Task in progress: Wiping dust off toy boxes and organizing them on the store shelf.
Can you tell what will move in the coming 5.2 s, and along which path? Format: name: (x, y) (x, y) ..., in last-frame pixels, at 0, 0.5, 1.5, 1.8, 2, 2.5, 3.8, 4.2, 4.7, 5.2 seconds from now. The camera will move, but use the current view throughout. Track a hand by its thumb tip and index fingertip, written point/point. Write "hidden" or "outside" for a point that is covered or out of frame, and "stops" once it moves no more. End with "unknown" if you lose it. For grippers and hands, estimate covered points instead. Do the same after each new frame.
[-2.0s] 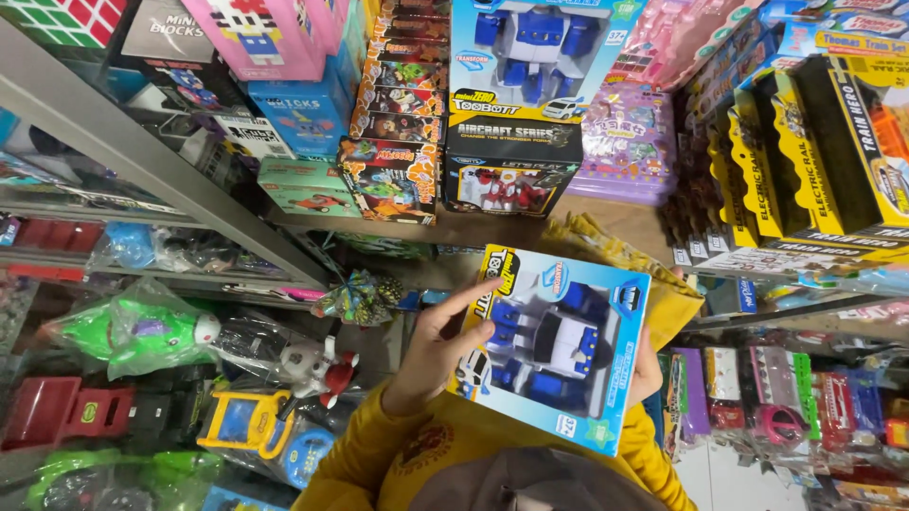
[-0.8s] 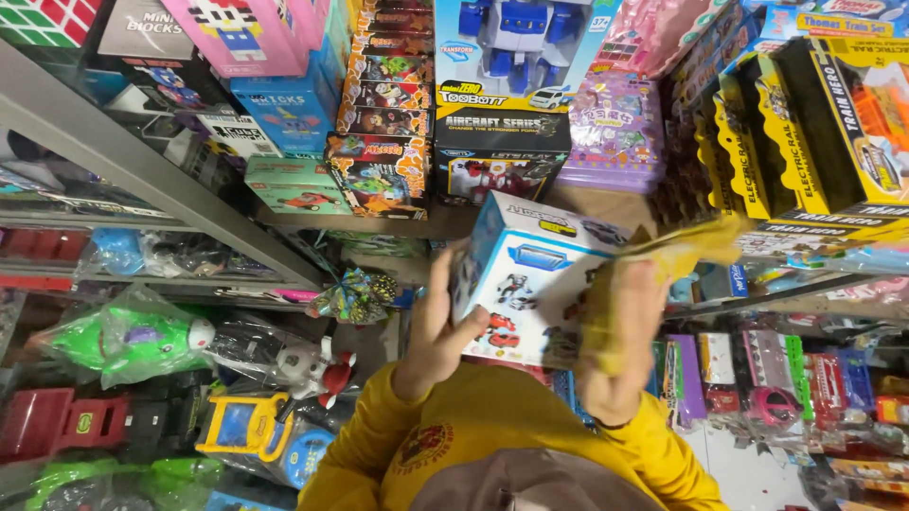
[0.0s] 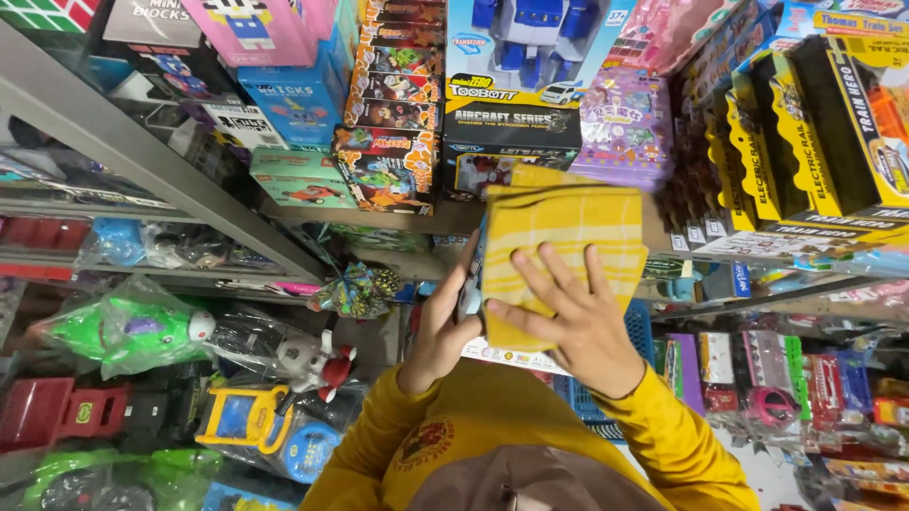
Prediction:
blue Toobott robot toy box: (490, 291) (503, 235) (471, 256) (479, 280) (482, 294) (468, 293) (483, 234) (464, 275) (466, 286) (441, 267)
yellow striped cloth: (561, 255) (527, 298) (561, 277) (578, 281) (585, 280) (560, 273) (514, 323) (559, 291) (569, 278) (535, 275)
left hand: (485, 321)/(478, 236) (458, 302)/(440, 227) (439, 289)/(410, 224) (447, 317)/(417, 240) (448, 325)/(425, 244) (469, 322)/(448, 247) (402, 295)/(385, 217) (426, 309)/(410, 227) (456, 311)/(446, 239) (433, 305)/(423, 230)
right hand: (551, 309)/(501, 284) (535, 343)/(486, 318) (543, 352)/(483, 330) (545, 368)/(486, 340) (565, 353)/(503, 325) (547, 328)/(490, 295) (540, 367)/(468, 358) (564, 352)/(497, 328) (563, 334)/(500, 298) (544, 338)/(480, 303)

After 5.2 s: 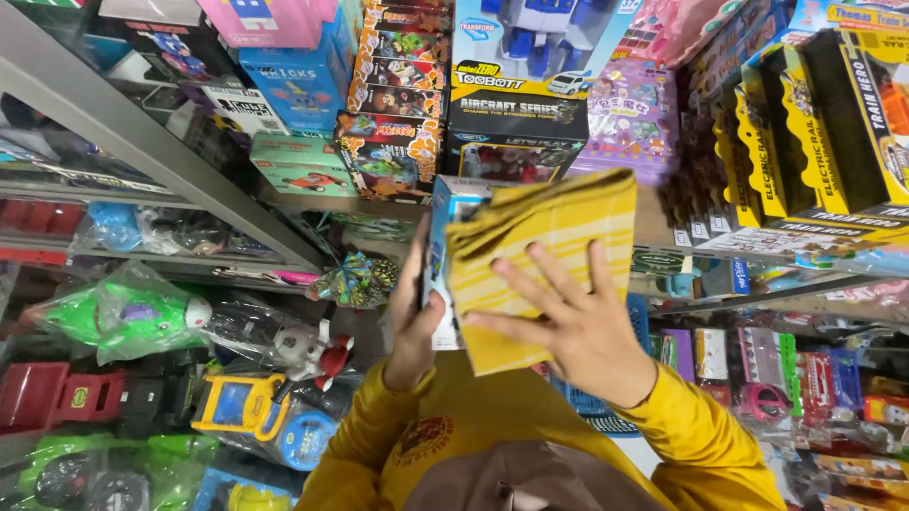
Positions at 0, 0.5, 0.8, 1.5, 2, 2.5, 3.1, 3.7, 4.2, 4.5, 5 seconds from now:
blue Toobott robot toy box: (449, 255) (481, 223) (492, 217) (483, 274) (490, 243) (468, 227) (485, 240) (495, 280) (490, 250) (480, 218) (505, 262)
yellow striped cloth: (543, 267) (531, 316) (532, 317) (581, 215) (600, 197) (575, 261) (588, 249) (599, 229) (600, 245) (556, 289) (612, 218)
left hand: (441, 293)/(431, 218) (395, 268)/(380, 186) (413, 266)/(394, 191) (477, 295)/(459, 224) (442, 272)/(423, 201) (418, 280)/(392, 201) (431, 286)/(408, 204) (486, 313)/(470, 237) (437, 284)/(421, 210) (434, 277)/(407, 210) (455, 297)/(435, 221)
right hand: (549, 330)/(487, 293) (555, 357)/(487, 342) (546, 355)/(487, 335) (544, 300)/(492, 259) (553, 315)/(506, 262) (546, 326)/(496, 320) (544, 341)/(504, 314) (562, 308)/(508, 276) (561, 338)/(509, 311) (541, 347)/(485, 332) (569, 313)/(522, 273)

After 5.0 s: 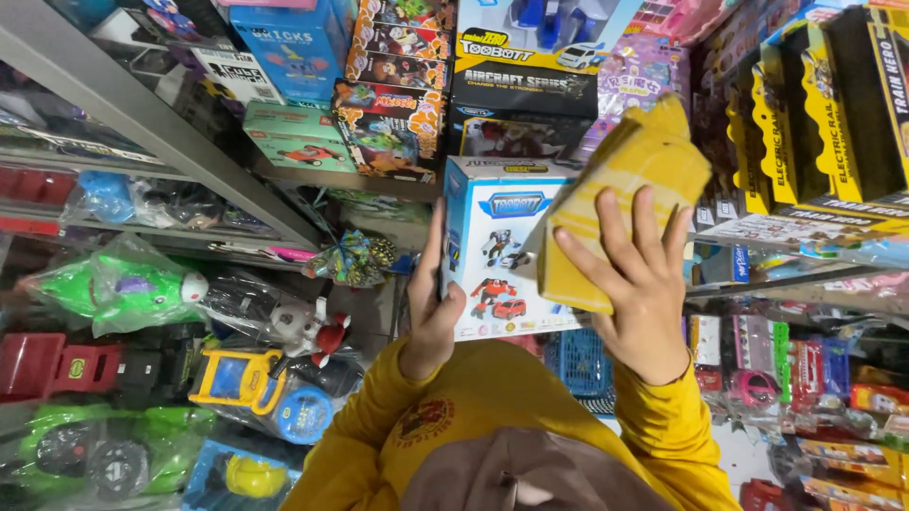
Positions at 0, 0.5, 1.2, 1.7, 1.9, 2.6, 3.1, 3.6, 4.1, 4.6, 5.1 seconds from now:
blue Toobott robot toy box: (511, 248) (496, 252) (554, 266) (528, 264) (511, 259) (502, 281) (507, 268) (481, 208) (489, 199) (494, 243) (499, 283)
yellow striped cloth: (625, 206) (602, 219) (677, 265) (595, 270) (572, 273) (598, 213) (613, 225) (555, 272) (565, 282) (562, 279) (596, 248)
left hand: (459, 283)/(440, 204) (456, 285)/(438, 205) (476, 258)/(467, 211) (536, 373)/(496, 213) (532, 355)/(479, 222) (492, 345)/(472, 225) (468, 325)/(464, 212) (477, 297)/(452, 195) (475, 305)/(450, 204) (493, 343)/(490, 227) (495, 346)/(484, 237)
right hand: (575, 302)/(529, 261) (570, 308)/(512, 270) (682, 313)/(641, 263) (592, 324)/(566, 285) (578, 332)/(557, 284) (547, 310)/(520, 267) (563, 316)/(531, 276) (554, 339)/(506, 301) (544, 333)/(516, 295) (557, 328)/(506, 297) (550, 328)/(506, 289)

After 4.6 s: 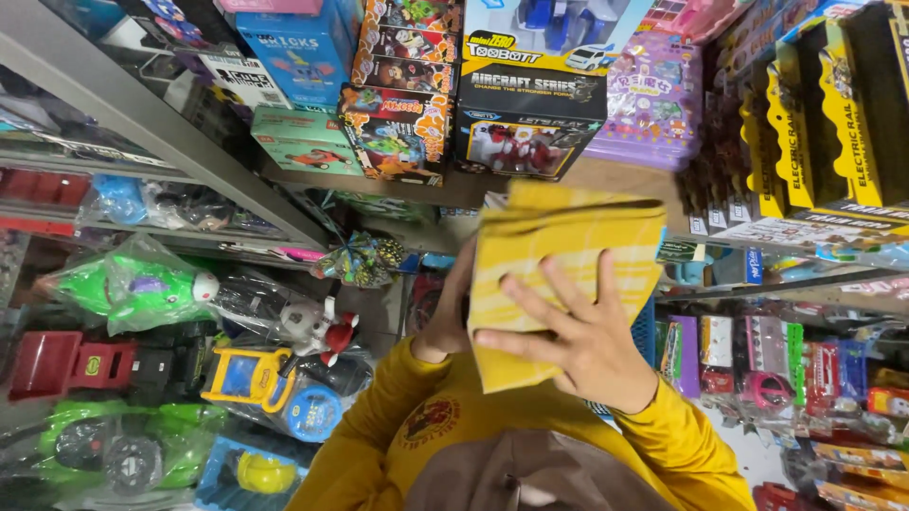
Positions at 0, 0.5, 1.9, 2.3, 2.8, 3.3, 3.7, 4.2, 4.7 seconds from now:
blue Toobott robot toy box: (496, 240) (501, 280) (508, 262) (501, 254) (493, 245) (521, 262) (514, 248) (499, 275) (499, 241)
yellow striped cloth: (565, 277) (600, 245) (609, 258) (566, 280) (587, 271) (633, 256) (600, 262) (601, 227) (625, 251)
left hand: (495, 341)/(492, 223) (497, 344)/(486, 234) (457, 328)/(462, 212) (487, 346)/(491, 229) (460, 322)/(443, 200) (439, 325)/(452, 231) (464, 316)/(460, 207) (488, 334)/(493, 223) (448, 309)/(439, 194)
right hand: (560, 326)/(508, 295) (552, 326)/(507, 288) (590, 338)/(535, 302) (562, 323)/(499, 301) (565, 339)/(509, 312) (620, 318)/(612, 292) (603, 327)/(584, 289) (572, 312)/(511, 278) (599, 310)/(565, 284)

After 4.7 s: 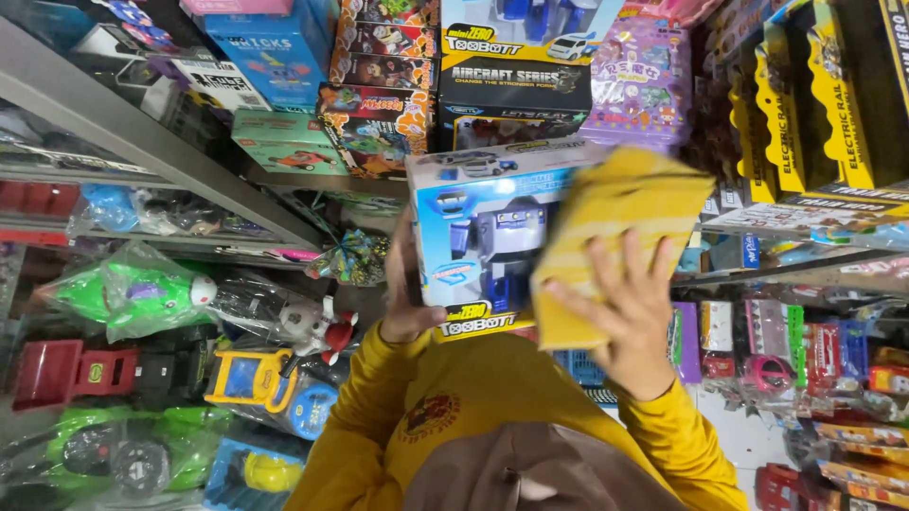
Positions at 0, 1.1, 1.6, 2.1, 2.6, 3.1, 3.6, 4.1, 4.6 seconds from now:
blue Toobott robot toy box: (490, 238) (557, 185) (637, 44) (604, 34) (607, 32) (615, 23) (606, 22) (607, 31) (609, 41)
yellow striped cloth: (618, 244) (707, 95) (698, 97) stops
left hand: (440, 310)/(428, 192) (444, 246)/(441, 124) (500, 76)/outside (503, 76)/outside (522, 74)/outside (531, 65)/outside (518, 67)/outside outside (460, 3)/outside
right hand: (594, 304)/(558, 280) (692, 235)/(681, 146) (637, 123)/(723, 55) (607, 109)/(668, 50) (630, 97)/(678, 47) (633, 94)/(678, 41) (626, 100)/(678, 44) (730, 54)/(713, 0) (722, 69)/(720, 26)

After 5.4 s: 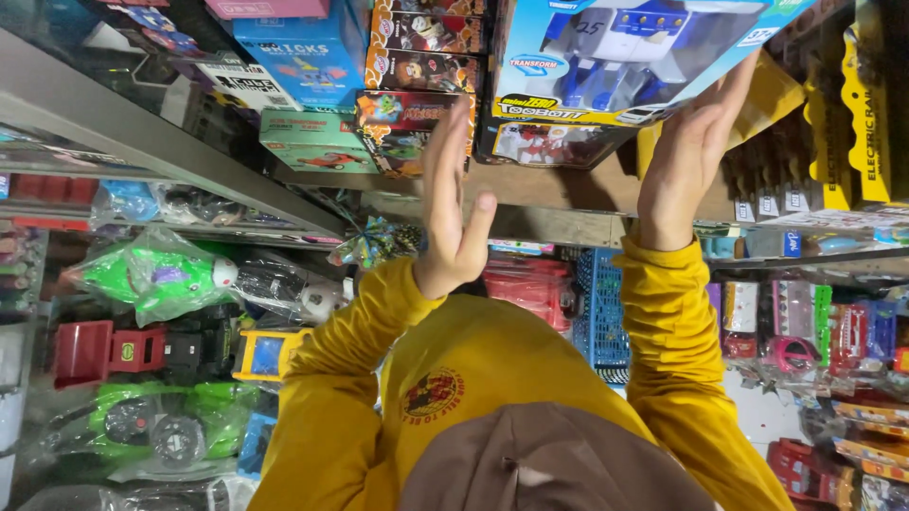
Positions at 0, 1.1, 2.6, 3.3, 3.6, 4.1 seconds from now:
left hand: (488, 188)/(460, 117) (548, 210)/(481, 138) (586, 200)/(586, 136) (588, 205)/(584, 128) (563, 209)/(525, 135) (510, 192)/(468, 108)
right hand: (712, 111)/(742, 59) (606, 122)/(697, 92) (624, 137)/(660, 105) (622, 160)/(664, 123) (662, 149)/(707, 108) (692, 130)/(724, 81)

